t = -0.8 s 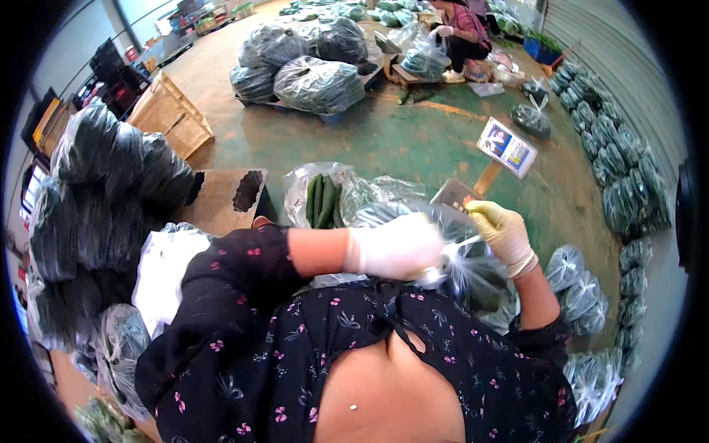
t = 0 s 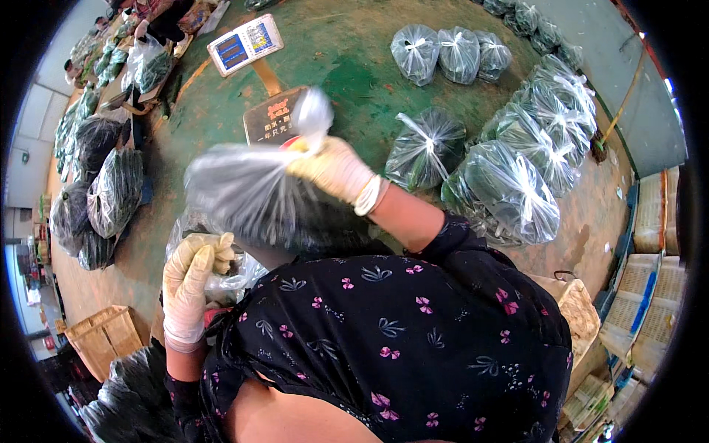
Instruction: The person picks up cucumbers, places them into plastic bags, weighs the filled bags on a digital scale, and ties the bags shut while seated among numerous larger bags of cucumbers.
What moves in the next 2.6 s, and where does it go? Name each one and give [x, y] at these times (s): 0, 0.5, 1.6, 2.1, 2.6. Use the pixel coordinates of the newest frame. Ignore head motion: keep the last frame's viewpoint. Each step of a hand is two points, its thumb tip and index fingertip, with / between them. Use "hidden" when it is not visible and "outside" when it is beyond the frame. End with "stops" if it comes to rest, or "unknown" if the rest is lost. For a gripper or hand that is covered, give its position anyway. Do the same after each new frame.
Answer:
tied clear bag of cucumbers: [277, 199] [424, 150] [427, 149] hidden hidden
left hand: [210, 251]/[225, 243] [203, 256]/[216, 257] [198, 297]/[203, 288] [210, 388]/[208, 384] [288, 403]/[286, 403]
right hand: [287, 170]/[285, 161] [426, 126]/[432, 126] [395, 247]/[394, 241] [237, 117]/[238, 117] [290, 263]/[287, 258]

